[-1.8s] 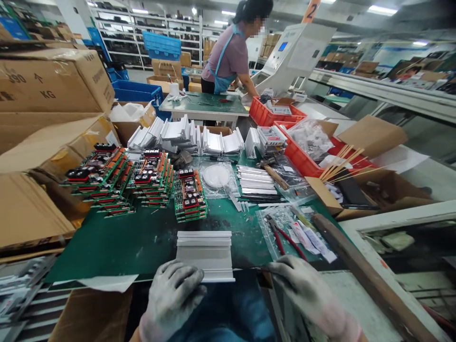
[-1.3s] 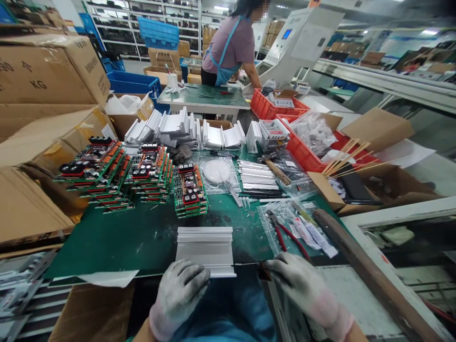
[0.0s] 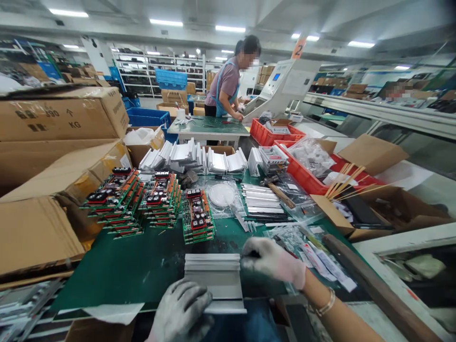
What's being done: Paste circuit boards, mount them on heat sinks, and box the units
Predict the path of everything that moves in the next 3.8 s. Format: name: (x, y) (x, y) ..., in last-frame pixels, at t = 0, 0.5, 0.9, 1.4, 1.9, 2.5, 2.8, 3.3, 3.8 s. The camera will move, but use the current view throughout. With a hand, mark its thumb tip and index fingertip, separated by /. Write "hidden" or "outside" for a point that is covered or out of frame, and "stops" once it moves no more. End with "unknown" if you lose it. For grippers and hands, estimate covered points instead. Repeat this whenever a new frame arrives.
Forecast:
green circuit board: (197, 210) (195, 208) (195, 206) (194, 206) (194, 211) (194, 218) (195, 223) (192, 222) (188, 224)
metal paste spatula: (241, 220) (239, 218) (233, 183) (227, 176) (246, 189) (233, 237) (253, 205) (227, 270) (258, 227)
left hand: (206, 308)/(211, 297) (197, 232)/(205, 219) (191, 227)/(201, 215) (190, 226)/(195, 216) unknown
right hand: (246, 261)/(243, 259) (233, 214)/(229, 218) (229, 181)/(223, 180) (220, 175)/(221, 177) (241, 191)/(236, 195) (229, 235)/(221, 233) (239, 202)/(235, 199) (230, 268)/(219, 260) (250, 219)/(241, 210)

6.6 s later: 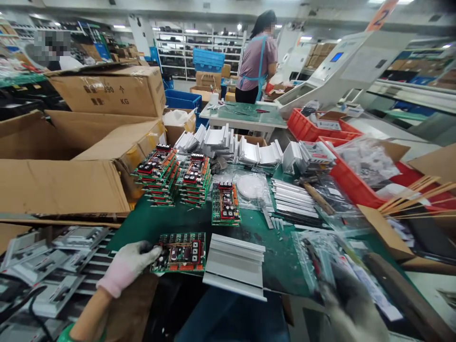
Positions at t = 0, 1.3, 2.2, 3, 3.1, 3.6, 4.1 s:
aluminium heat sink: (235, 266) (237, 264) (236, 264) (236, 258) (236, 258) stops
green circuit board: (180, 253) (183, 254) (192, 257) (218, 263) (218, 262) (222, 261) (222, 261)
thin aluminium strip: hidden (277, 303) (266, 306) (269, 299) (266, 301) (292, 262) (297, 259)
left hand: (162, 245)/(153, 261) (173, 243)/(159, 251) (186, 279)/(173, 260) (197, 275)/(192, 257) (198, 274)/(193, 259) (197, 273)/(196, 257) (200, 276)/(195, 267)
right hand: (318, 281)/(323, 269) (265, 296)/(259, 287) (268, 311)/(257, 282) (265, 297)/(257, 280) (265, 300)/(257, 278) (290, 269)/(292, 249) (272, 291)/(264, 284)

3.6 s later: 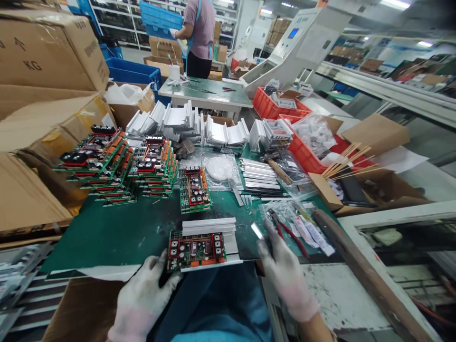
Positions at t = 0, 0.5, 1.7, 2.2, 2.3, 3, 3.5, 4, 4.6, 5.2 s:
green circuit board: (197, 250) (197, 250) (199, 246) (200, 245) (200, 245) (199, 246) (198, 247) (200, 246) (203, 247) (209, 248)
red-handled pliers: (286, 232) (286, 232) (294, 229) (356, 261) (367, 277) (257, 285) (265, 268) (289, 242) (288, 233) (288, 233)
left hand: (169, 270)/(168, 253) (173, 272)/(168, 264) (175, 267)/(178, 256) (176, 265)/(179, 255) (175, 265)/(178, 254) (174, 264)/(174, 253) (173, 265)/(172, 254) (172, 266)/(168, 250) (174, 267)/(175, 254) (177, 266)/(179, 257)
right hand: (258, 242)/(259, 223) (243, 265)/(237, 260) (298, 236)/(295, 238) (364, 273)/(337, 255) (382, 287)/(324, 254) (255, 292)/(254, 275) (254, 283)/(246, 273) (284, 257)/(282, 244) (238, 275)/(230, 257) (241, 275)/(237, 257)

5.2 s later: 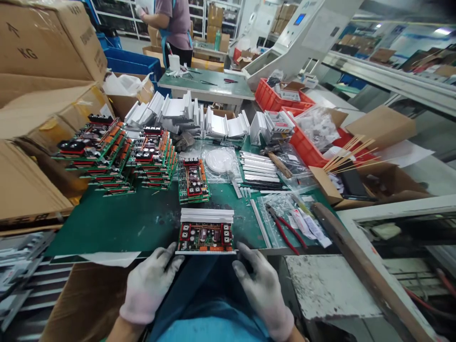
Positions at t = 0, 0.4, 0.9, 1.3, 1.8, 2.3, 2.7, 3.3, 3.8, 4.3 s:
thin aluminium strip: (260, 223) (260, 223) (260, 223) (256, 221) (254, 218) (245, 220) (238, 219) (232, 219) (236, 218) hidden
left hand: (175, 254)/(177, 245) (174, 254)/(177, 244) (170, 254)/(171, 243) (182, 249)/(180, 225) (180, 247)/(182, 225) (178, 246)/(179, 226) (181, 245)/(180, 226) (185, 248)/(181, 226) (185, 249)/(181, 225) (181, 248)/(180, 225)
right hand: (237, 263)/(234, 246) (230, 250)/(229, 252) (266, 224)/(261, 221) (253, 224)/(257, 226) (258, 222)/(247, 209) (249, 223)/(237, 215) (247, 221)/(241, 219) (236, 225)/(234, 224) (249, 231)/(250, 211) (249, 237)/(244, 220)

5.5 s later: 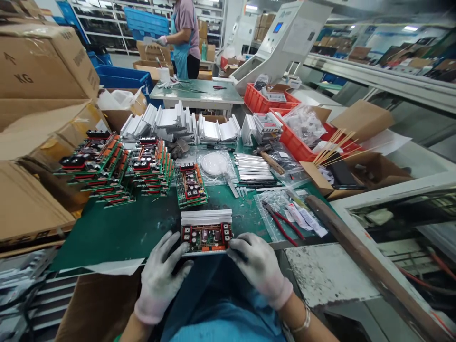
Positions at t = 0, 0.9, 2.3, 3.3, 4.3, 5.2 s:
left hand: (185, 257)/(186, 246) (185, 254)/(190, 249) (186, 253)/(189, 248) (186, 254)/(190, 248) (185, 254)/(189, 248) outside
right hand: (231, 249)/(229, 249) (233, 248)/(235, 250) (234, 250)/(230, 252) (232, 248)/(234, 253) (268, 239)/(265, 245) unknown

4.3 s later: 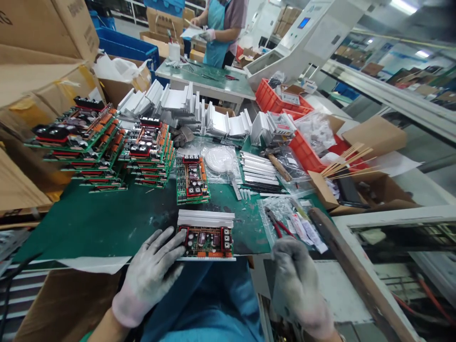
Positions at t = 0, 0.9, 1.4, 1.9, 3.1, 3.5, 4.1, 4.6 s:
grey labelled unit cover: hidden hidden outside (223, 284) (203, 242) (206, 237) (209, 224) (203, 245)
left hand: (179, 257)/(184, 251) outside outside (187, 320)/(170, 340) (180, 259)/(188, 228) (180, 265)/(193, 228) (189, 250)/(196, 217) (180, 267)/(173, 230)

